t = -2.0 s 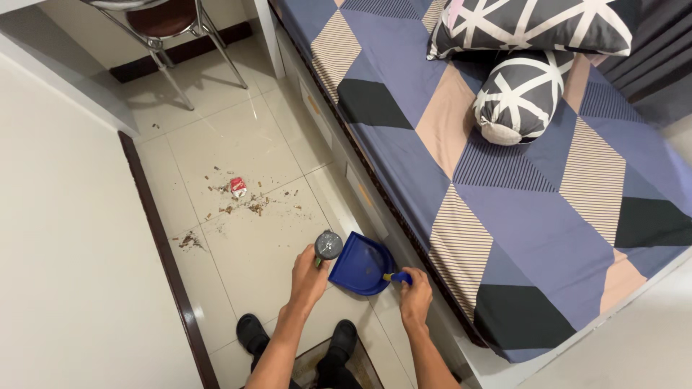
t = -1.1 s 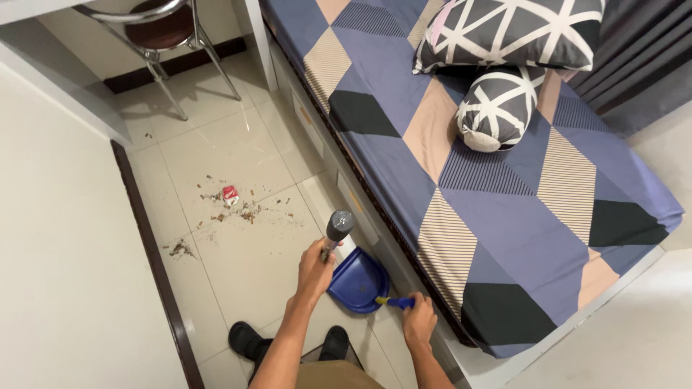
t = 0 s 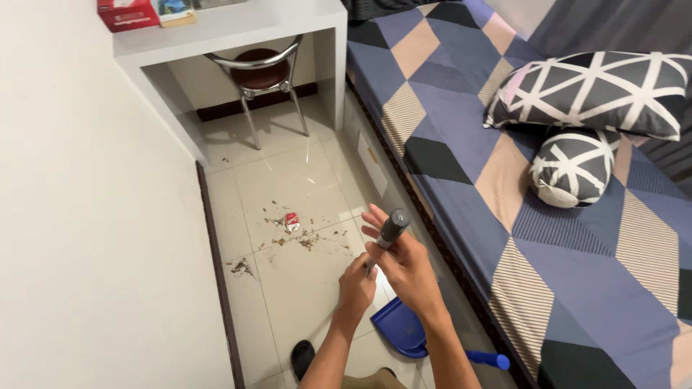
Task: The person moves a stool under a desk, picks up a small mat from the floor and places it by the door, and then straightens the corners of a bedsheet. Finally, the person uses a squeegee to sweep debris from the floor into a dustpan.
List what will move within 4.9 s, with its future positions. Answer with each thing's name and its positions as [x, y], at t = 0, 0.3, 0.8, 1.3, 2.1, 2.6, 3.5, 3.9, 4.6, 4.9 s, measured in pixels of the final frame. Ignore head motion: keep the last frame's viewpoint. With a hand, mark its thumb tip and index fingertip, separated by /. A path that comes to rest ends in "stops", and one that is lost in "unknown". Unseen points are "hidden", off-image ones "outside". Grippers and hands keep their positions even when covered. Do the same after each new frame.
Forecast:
green broom with gray handle: [377, 251] [338, 254] [319, 255] [348, 243] [407, 207] [397, 197] [360, 177] [344, 186] [329, 178] [324, 181]
left hand: [376, 270]/[373, 259] [344, 266]/[340, 255] [329, 268]/[324, 256] [358, 255]/[349, 245] [417, 223]/[410, 225] [396, 214]/[393, 208] [365, 198]/[365, 194] [357, 210]/[350, 200] [343, 199]/[342, 193] [333, 211]/[332, 200]
right hand: [370, 246]/[374, 207] [327, 240]/[330, 207] [303, 239]/[309, 206] [347, 213]/[350, 185] [403, 198]/[395, 175] [413, 184]/[408, 162] [350, 156]/[344, 135] [330, 163]/[322, 141] [307, 170]/[297, 146] [312, 157]/[309, 134]

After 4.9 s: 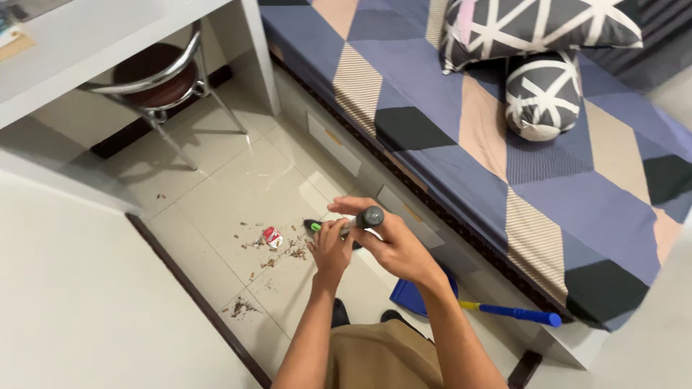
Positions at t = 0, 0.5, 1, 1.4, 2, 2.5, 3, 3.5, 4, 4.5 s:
green broom with gray handle: [348, 225] [347, 241] [356, 269] [327, 323] outside outside outside [326, 379] [351, 356] [351, 338]
scattered brown debris: [283, 254] [283, 254] [288, 265] [291, 282] stops
left hand: [352, 237]/[345, 224] [354, 238]/[344, 230] [361, 262]/[349, 251] [332, 305]/[320, 296] [307, 368]/[298, 360] [317, 372]/[307, 363] [312, 380]/[303, 369] [339, 348]/[329, 336] [351, 332]/[344, 321] [344, 325]/[341, 315]
right hand: [355, 232]/[337, 202] [347, 263]/[325, 238] [377, 299]/[355, 271] [355, 350]/[340, 311] outside/[299, 385] outside outside outside [390, 388]/[376, 352] [388, 368]/[374, 345]

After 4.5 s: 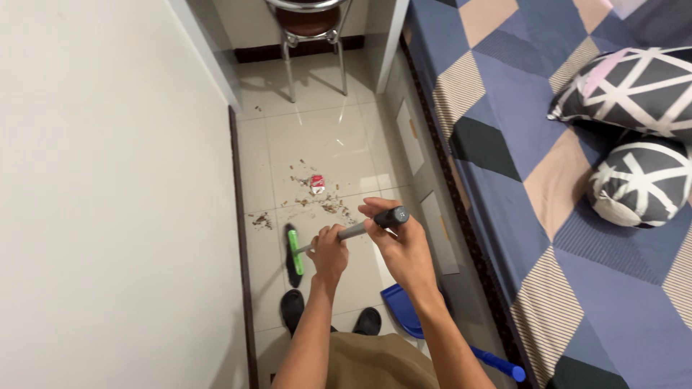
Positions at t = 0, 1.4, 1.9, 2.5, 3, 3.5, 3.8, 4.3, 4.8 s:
green broom with gray handle: [347, 232] [297, 195] [311, 174] [308, 144] [338, 159] [374, 195] [396, 224] [429, 256] [420, 263]
scattered brown debris: [327, 205] [313, 201] [318, 208] [284, 178] stops
left hand: [343, 244]/[345, 235] [304, 210]/[306, 202] [325, 194]/[326, 189] [325, 171]/[326, 166] [347, 189]/[348, 183] [370, 215]/[378, 213] [391, 242]/[397, 239] [417, 270]/[425, 271] [401, 266]/[413, 268]
right hand: [369, 223]/[368, 203] [301, 170]/[297, 155] [301, 143]/[298, 125] [291, 99]/[294, 87] [329, 117]/[339, 105] [384, 165]/[398, 156] [413, 201]/[428, 193] [450, 237]/[472, 228] [454, 261]/[471, 254]

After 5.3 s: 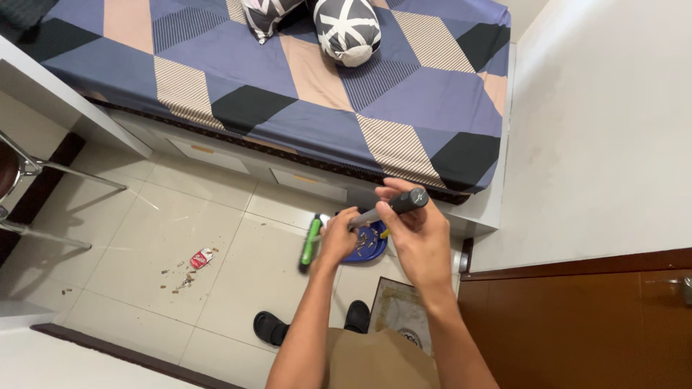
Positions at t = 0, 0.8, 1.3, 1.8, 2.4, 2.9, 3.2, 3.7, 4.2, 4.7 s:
green broom with gray handle: [363, 218] [376, 221] [380, 228] [364, 220] [378, 224] [362, 223] [355, 225] [262, 241] [136, 291] [100, 320]
left hand: [356, 229]/[364, 221] [365, 233]/[373, 221] [370, 238]/[376, 227] [354, 227]/[360, 216] [374, 234]/[378, 217] [356, 232]/[361, 219] [361, 236]/[362, 225] [279, 246]/[283, 235] [177, 287]/[177, 276] [148, 310]/[132, 299]
right hand: [380, 206]/[387, 182] [398, 213]/[407, 186] [395, 217]/[402, 184] [393, 211]/[402, 185] [390, 215]/[396, 183] [377, 215]/[382, 189] [358, 216]/[362, 184] [250, 224]/[254, 179] [75, 281]/[68, 250] [30, 333]/[27, 320]

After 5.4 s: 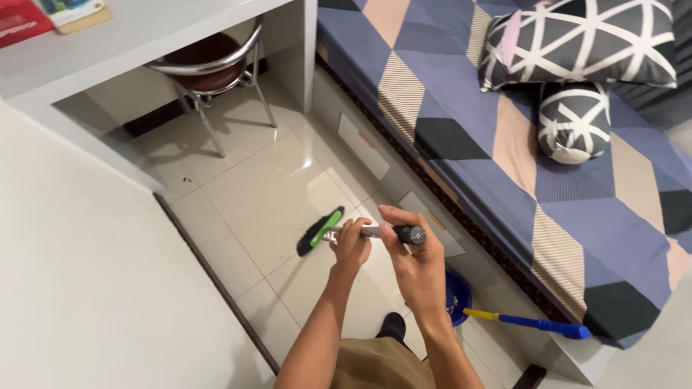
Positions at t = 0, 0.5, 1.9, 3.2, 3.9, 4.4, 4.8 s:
green broom with gray handle: [364, 231] [387, 231] [500, 263] [460, 284] [530, 316] [594, 333] [566, 324]
red and white wrapper: [330, 236] hidden [465, 321] stops
scattered brown debris: [322, 248] [345, 259] [477, 318] stops
left hand: [365, 234]/[369, 224] [387, 243]/[394, 232] [466, 266]/[476, 257] [430, 278]/[431, 268] [489, 309]/[489, 290] [535, 321]/[543, 315] [511, 312]/[520, 300]
right hand: [384, 230]/[384, 214] [404, 214]/[405, 201] [582, 284]/[576, 264] [539, 303]/[549, 270] [604, 350]/[607, 321] [675, 370]/[678, 344] [690, 371]/outside

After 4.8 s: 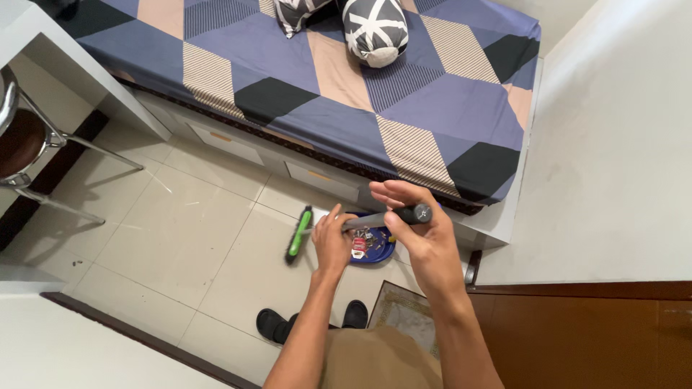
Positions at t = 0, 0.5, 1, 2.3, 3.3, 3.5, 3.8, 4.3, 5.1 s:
green broom with gray handle: [357, 223] [382, 229] [372, 226] [394, 234] [190, 315] [165, 350] [154, 382] [157, 383] [174, 296]
left hand: [352, 231]/[354, 217] [380, 239]/[382, 226] [359, 234]/[365, 222] [386, 245]/[387, 232] [217, 297]/[213, 294] [202, 317]/[192, 310] [191, 343]/[183, 337] [194, 346]/[180, 343] [208, 275]/[184, 277]
right hand: [387, 217]/[388, 185] [398, 211]/[399, 187] [414, 215]/[416, 193] [415, 224]/[431, 185] [154, 309]/[149, 259] [101, 365]/[85, 315] outside/[51, 372] outside/[73, 379] [156, 315]/[130, 300]

